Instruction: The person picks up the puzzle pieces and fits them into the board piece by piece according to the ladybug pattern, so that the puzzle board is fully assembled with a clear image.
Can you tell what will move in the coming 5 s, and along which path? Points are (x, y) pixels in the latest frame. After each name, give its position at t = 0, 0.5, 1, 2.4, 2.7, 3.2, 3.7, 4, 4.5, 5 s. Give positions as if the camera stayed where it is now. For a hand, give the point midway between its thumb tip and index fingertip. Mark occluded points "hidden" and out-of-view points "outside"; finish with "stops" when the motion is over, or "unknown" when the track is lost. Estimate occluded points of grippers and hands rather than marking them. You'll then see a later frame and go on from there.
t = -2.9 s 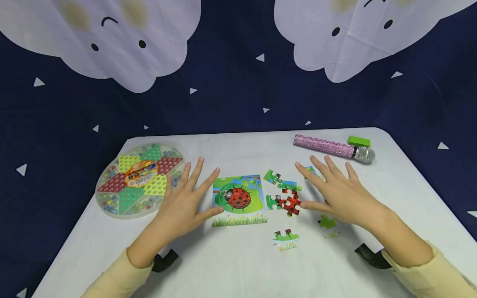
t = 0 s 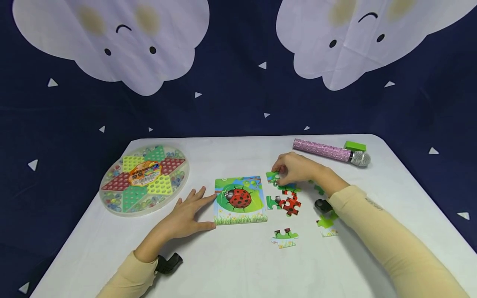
green corner puzzle piece with antenna: (274, 178) (267, 177) (249, 184) (225, 184) stops
right hand: (276, 179) (270, 177) (251, 185) (227, 189) (225, 189) (224, 186) (243, 177) (259, 174) (279, 180) (287, 188)

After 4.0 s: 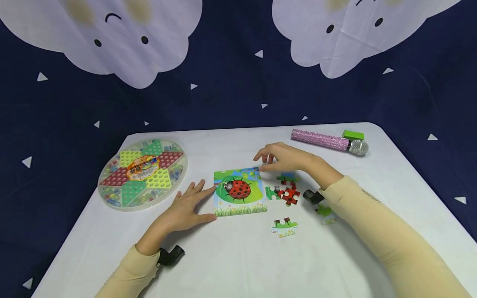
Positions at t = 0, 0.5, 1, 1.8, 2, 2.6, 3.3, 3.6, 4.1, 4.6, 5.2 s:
blue-green edge puzzle piece with red tip: (288, 178) (288, 178) (287, 178) (287, 178) (287, 178) (286, 176) (281, 172) (272, 172) (259, 173) (249, 175) (238, 177)
right hand: (258, 166) (277, 172) (286, 179) (287, 180) (287, 180) (287, 179) (283, 174) (274, 173) (261, 174) (249, 176) (238, 180)

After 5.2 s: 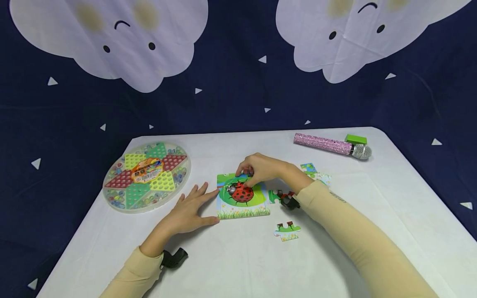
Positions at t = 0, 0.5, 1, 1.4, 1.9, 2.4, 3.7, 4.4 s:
right hand: (241, 182) (239, 184) (239, 185) (238, 184) (238, 184) (248, 170) (307, 169) (309, 170)

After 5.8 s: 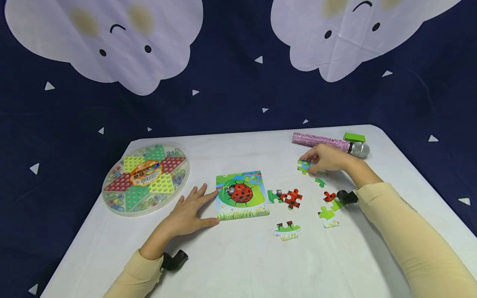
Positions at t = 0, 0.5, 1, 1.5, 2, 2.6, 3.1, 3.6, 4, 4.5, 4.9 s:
blue corner puzzle piece with leaves: (305, 166) (301, 166) (287, 169) (267, 173) (253, 178) stops
right hand: (304, 167) (302, 167) (289, 169) (268, 173) (257, 179) (254, 181) stops

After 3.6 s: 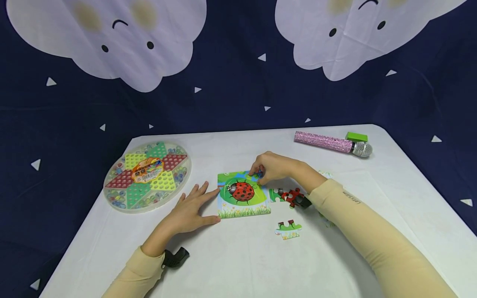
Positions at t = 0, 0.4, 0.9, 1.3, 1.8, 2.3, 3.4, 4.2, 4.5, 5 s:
green edge puzzle piece with ladybug face: (277, 195) (277, 195) (277, 195) (277, 195) (277, 195) (277, 195) (277, 194) (278, 194) (275, 193) (253, 191)
right hand: (255, 181) (254, 181) (255, 183) (255, 182) (264, 182) (272, 189) (277, 197) (278, 196) (276, 194) (254, 193)

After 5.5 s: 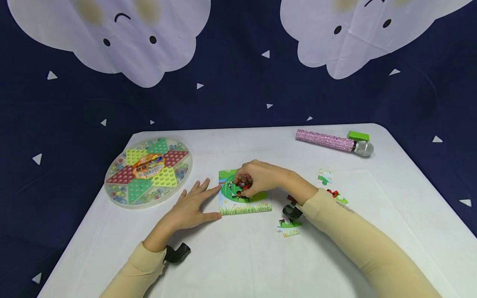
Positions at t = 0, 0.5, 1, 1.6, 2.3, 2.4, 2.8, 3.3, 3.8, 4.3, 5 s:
green edge puzzle piece with ladybug face: (238, 191) (231, 192) stops
right hand: (240, 191) (232, 193) (230, 194) (229, 193) (229, 193) (228, 194) (231, 186) (253, 178) (277, 181) (293, 192) (295, 198)

